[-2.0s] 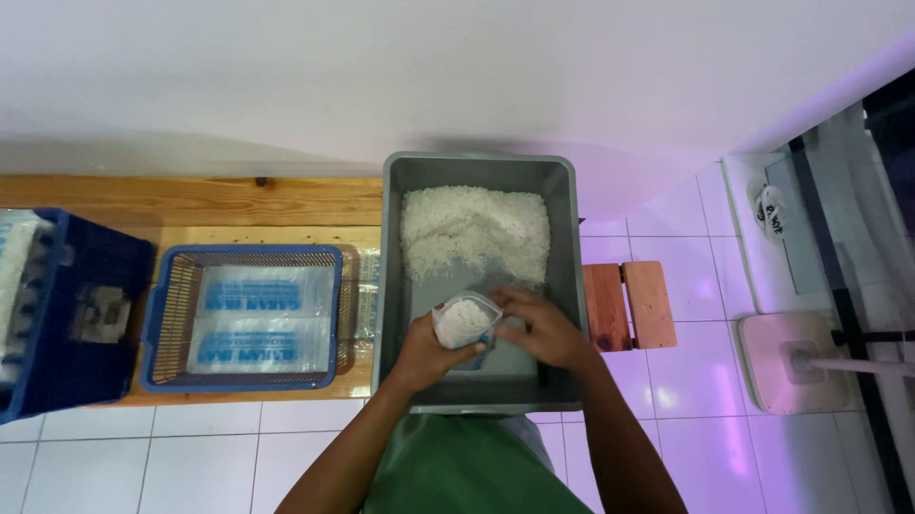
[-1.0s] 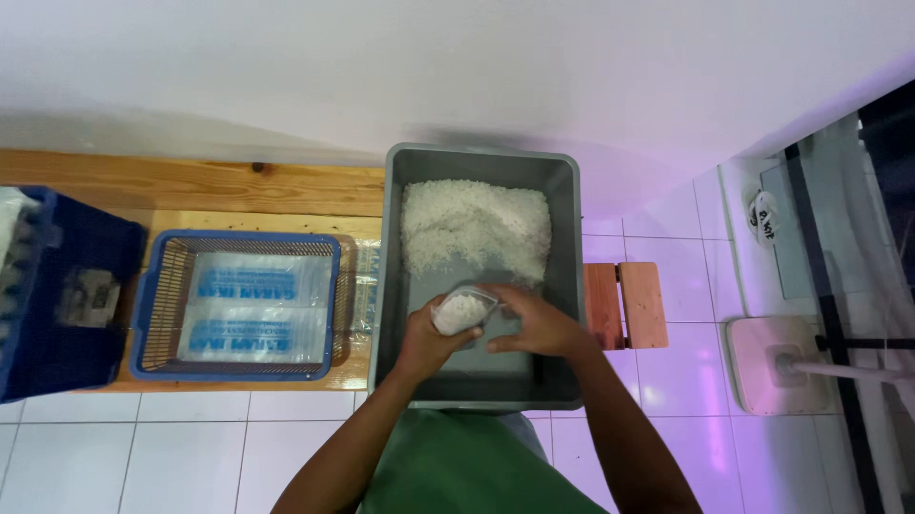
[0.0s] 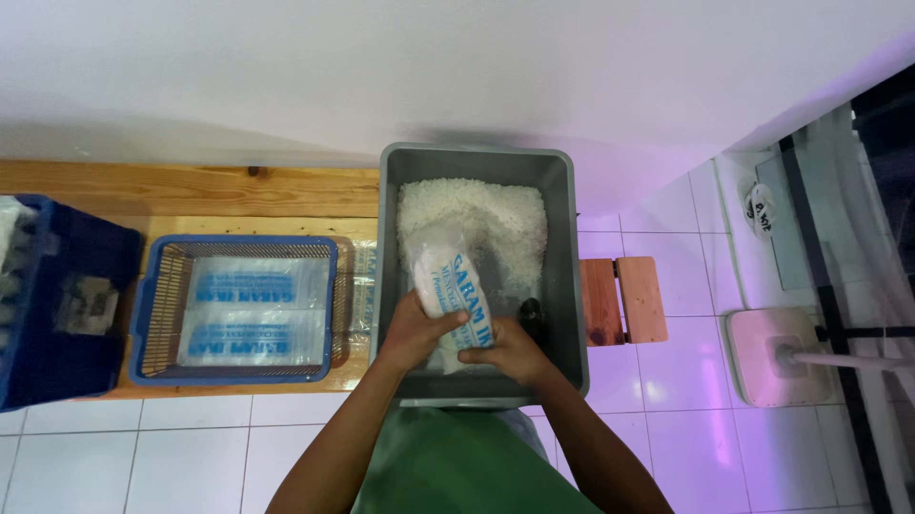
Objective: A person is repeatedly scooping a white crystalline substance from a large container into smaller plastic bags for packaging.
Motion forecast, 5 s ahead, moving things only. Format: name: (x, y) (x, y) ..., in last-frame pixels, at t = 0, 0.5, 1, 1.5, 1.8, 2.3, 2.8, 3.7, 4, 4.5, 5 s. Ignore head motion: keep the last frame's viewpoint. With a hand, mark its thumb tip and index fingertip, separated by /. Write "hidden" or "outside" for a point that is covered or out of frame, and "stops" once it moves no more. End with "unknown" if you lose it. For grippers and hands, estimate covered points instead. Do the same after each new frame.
filled salt bag with blue print: (453, 293) (456, 305) (474, 329) stops
left hand: (468, 317)/(460, 293) (470, 336)/(461, 295) (484, 341)/(482, 315) (475, 337)/(475, 313) (469, 337)/(468, 313) (459, 326)/(458, 325) (455, 323)/(446, 330) (451, 329)/(453, 336) (460, 331)/(455, 336) (451, 328)/(450, 333) (441, 340)/(445, 340)
right hand: (461, 357)/(455, 336) (460, 339)/(457, 338) (473, 342)/(466, 313) (474, 334)/(471, 316) (478, 331)/(475, 317) (485, 324)/(486, 318) (485, 324)/(489, 326) (469, 330)/(475, 331) (469, 331)/(471, 330) (478, 327)/(484, 328) (486, 329)/(496, 331)

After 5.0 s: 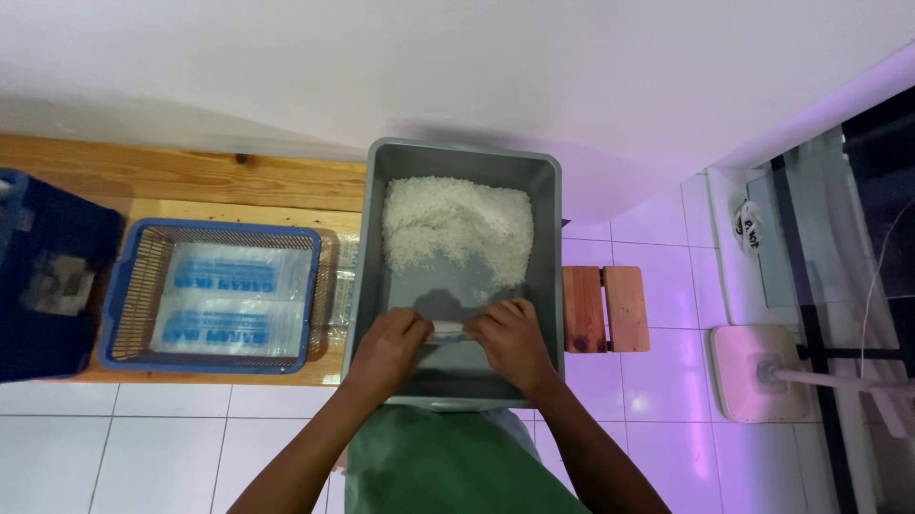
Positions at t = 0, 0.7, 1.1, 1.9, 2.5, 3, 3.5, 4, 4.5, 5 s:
filled salt bag with blue print: (448, 330) (447, 331) (374, 310) (285, 361) (207, 327) (151, 331) (80, 299) outside outside outside
left hand: (420, 337)/(424, 338) (422, 334)/(420, 331) (340, 392)/(362, 326) (264, 393)/(275, 371) (153, 380)/(195, 357) (84, 377)/(132, 353) outside/(38, 336) outside outside outside
right hand: (465, 329)/(475, 332) (441, 338)/(434, 317) (388, 276)/(387, 275) (281, 336)/(260, 341) (201, 300)/(190, 297) (157, 297)/(151, 297) (92, 260)/(96, 260) outside outside outside

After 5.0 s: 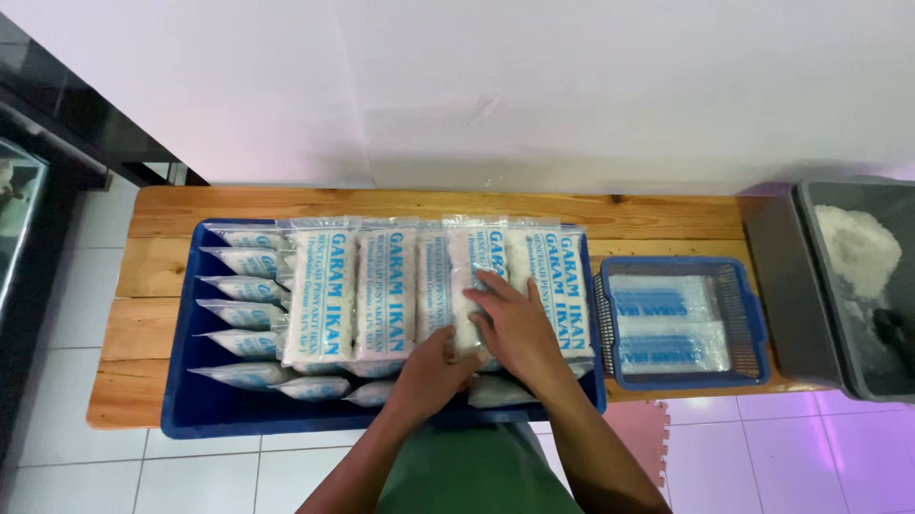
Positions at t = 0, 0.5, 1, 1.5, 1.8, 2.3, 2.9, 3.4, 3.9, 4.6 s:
clear plastic bag with blue print: (671, 347) (671, 347) (671, 347) (671, 347) (671, 347) (669, 346) (767, 349) (851, 345) (869, 351) outside
left hand: (486, 351)/(449, 328) (481, 397)/(471, 310) (624, 375)/(608, 317) (683, 364)/(671, 341) (666, 368)/(651, 350) (675, 369)/(660, 357) (807, 388)/(777, 313) (857, 377)/(846, 311) (859, 379)/(878, 322) outside
right hand: (473, 315)/(465, 296) (479, 361)/(471, 320) (652, 339)/(637, 367) (674, 352)/(676, 346) (688, 350)/(700, 340) (717, 344)/(722, 332) (763, 353)/(751, 322) (867, 341)/(842, 317) (894, 370)/(872, 360) outside

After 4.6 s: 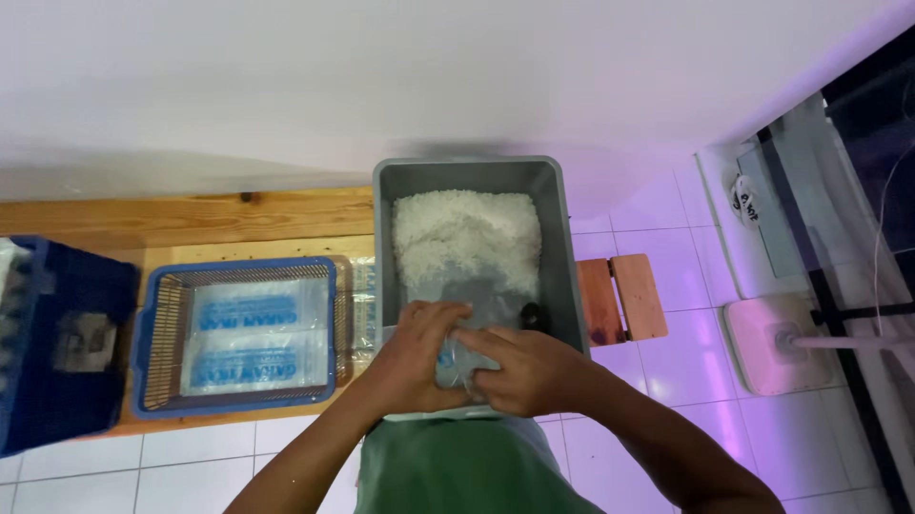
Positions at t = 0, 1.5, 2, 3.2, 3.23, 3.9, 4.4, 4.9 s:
clear plastic bag with blue print: (460, 357) (425, 317) (420, 309) (424, 309) (424, 308) (437, 315) (427, 314) (416, 314)
small dark scoop: (533, 317) (533, 318) (525, 322) (527, 285) (526, 285) (489, 299) (471, 297) (519, 284)
left hand: (474, 396)/(473, 312) (450, 349)/(418, 291) (448, 344)/(417, 283) (448, 334)/(423, 283) (448, 334)/(423, 283) (461, 353)/(438, 286) (457, 347)/(431, 289) (449, 338)/(423, 296)
right hand: (477, 382)/(486, 381) (532, 338)/(540, 352) (537, 341)/(538, 352) (527, 308)/(532, 307) (529, 310)/(534, 308) (524, 311)/(524, 301) (507, 314)/(504, 294) (527, 309)/(532, 311)

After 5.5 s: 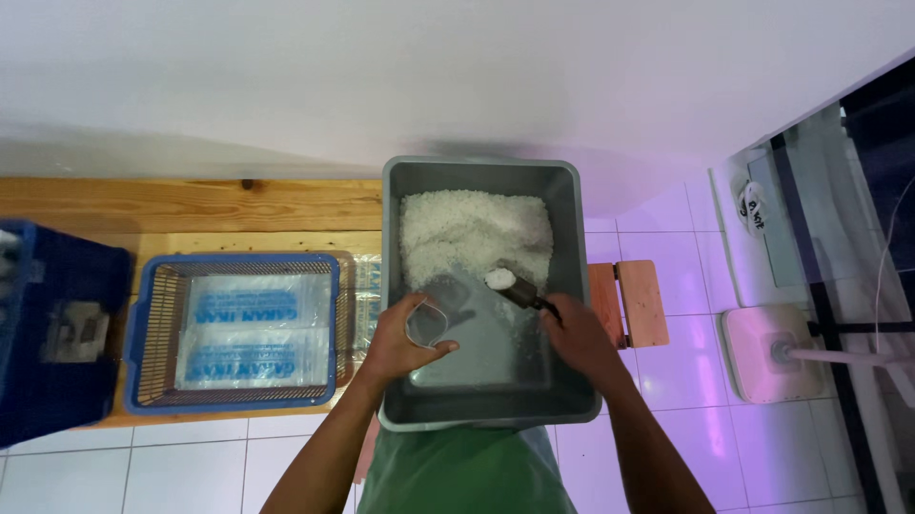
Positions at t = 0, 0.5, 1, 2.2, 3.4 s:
clear plastic bag with blue print: (427, 324) (430, 326) (434, 324) (438, 322) (458, 324)
small dark scoop: (518, 290) (457, 320) (506, 295) (488, 307) (502, 289)
left hand: (453, 345)/(432, 304) (456, 346)/(438, 299) (455, 346)/(435, 301) (456, 348)/(440, 304) (480, 366)/(458, 307)
right hand: (544, 309)/(546, 303) (476, 335)/(491, 325) (531, 313)/(536, 298) (520, 317)/(521, 305) (516, 300)/(523, 311)

